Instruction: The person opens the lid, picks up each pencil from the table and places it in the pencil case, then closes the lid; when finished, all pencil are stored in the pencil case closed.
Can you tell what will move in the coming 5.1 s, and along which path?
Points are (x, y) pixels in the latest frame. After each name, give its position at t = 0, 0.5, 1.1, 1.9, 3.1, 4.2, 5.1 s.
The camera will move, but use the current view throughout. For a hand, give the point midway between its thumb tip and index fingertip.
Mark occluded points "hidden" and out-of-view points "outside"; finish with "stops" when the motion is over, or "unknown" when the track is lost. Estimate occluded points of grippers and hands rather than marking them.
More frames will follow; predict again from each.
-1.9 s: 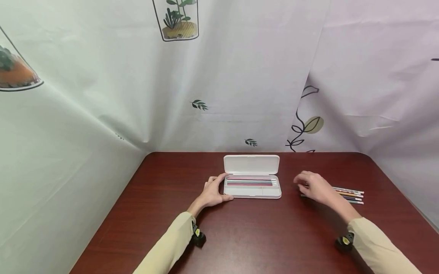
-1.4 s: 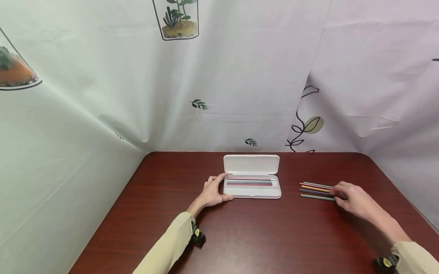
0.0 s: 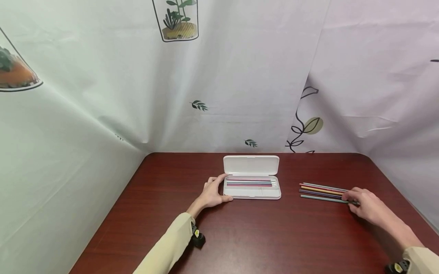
teal pencil: (329, 199) (329, 199) (324, 196) (300, 190) (264, 183) (248, 185) (250, 184)
right hand: (347, 206) (347, 206) (342, 204) (317, 195) (282, 186) (265, 186) (277, 183)

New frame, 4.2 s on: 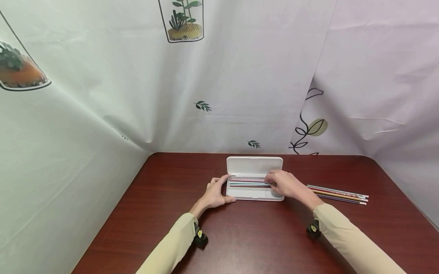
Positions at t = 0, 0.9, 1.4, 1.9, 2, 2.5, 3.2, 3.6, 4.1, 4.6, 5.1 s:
dark blue pencil: (340, 200) (340, 200) (340, 200) (340, 200) (340, 200) (329, 197) (329, 197) (325, 195) (312, 192) (296, 188) (280, 185)
right hand: (268, 187) (280, 185) (327, 196) (345, 203) (346, 204) (345, 205) (345, 204) (340, 201) (326, 196) (312, 192) (299, 189)

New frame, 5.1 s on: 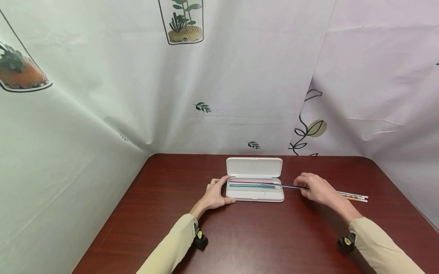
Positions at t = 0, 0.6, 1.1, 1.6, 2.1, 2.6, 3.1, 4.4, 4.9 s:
dark blue pencil: (280, 186) (261, 184) (253, 183) (250, 183) (248, 183) (253, 184) stops
yellow pencil: (353, 199) (353, 199) (353, 199) (353, 199) (353, 199) (353, 199) (353, 199) (331, 195) (330, 195)
right hand: (298, 190) (280, 188) (271, 187) (266, 186) (263, 186) (282, 183) (331, 195) (349, 203) (349, 203)

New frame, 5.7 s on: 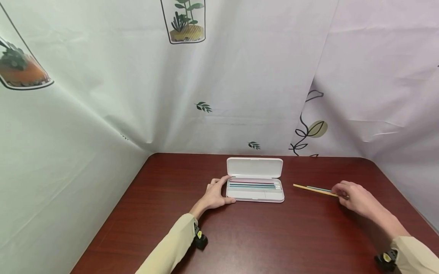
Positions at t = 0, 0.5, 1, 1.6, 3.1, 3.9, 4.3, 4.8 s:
yellow pencil: (320, 191) (305, 188) (289, 185) (270, 182) (250, 183) (253, 184) stops
right hand: (337, 199) (321, 194) (305, 190) (288, 187) (265, 186) (284, 182) (335, 194) (350, 201)

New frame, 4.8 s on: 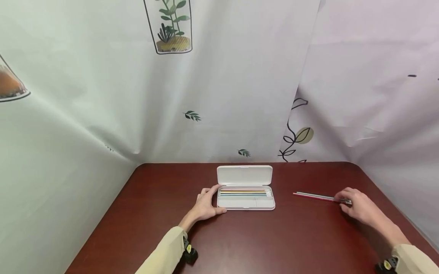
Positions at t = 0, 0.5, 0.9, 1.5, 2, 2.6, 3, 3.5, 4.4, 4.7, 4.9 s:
red patterned pencil: (318, 198) (319, 198) (319, 198) (318, 197) (318, 198) (318, 198) (318, 199) (317, 199) (297, 193) (289, 190) (283, 189)
right hand: (338, 206) (339, 208) (338, 207) (337, 206) (338, 206) (337, 206) (337, 206) (337, 206) (317, 198) (309, 195) (303, 194)

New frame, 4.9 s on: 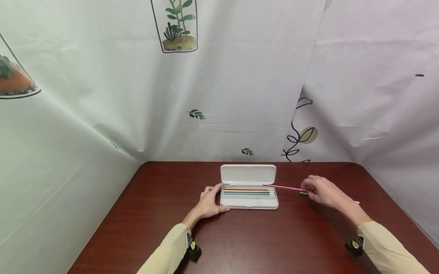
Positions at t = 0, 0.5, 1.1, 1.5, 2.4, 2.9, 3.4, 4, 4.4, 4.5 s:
red patterned pencil: (287, 188) (272, 187) (255, 187) (247, 187) stops
right hand: (306, 194) (291, 192) (273, 191) (267, 191) (260, 190) (294, 188) (339, 199) (346, 203) stops

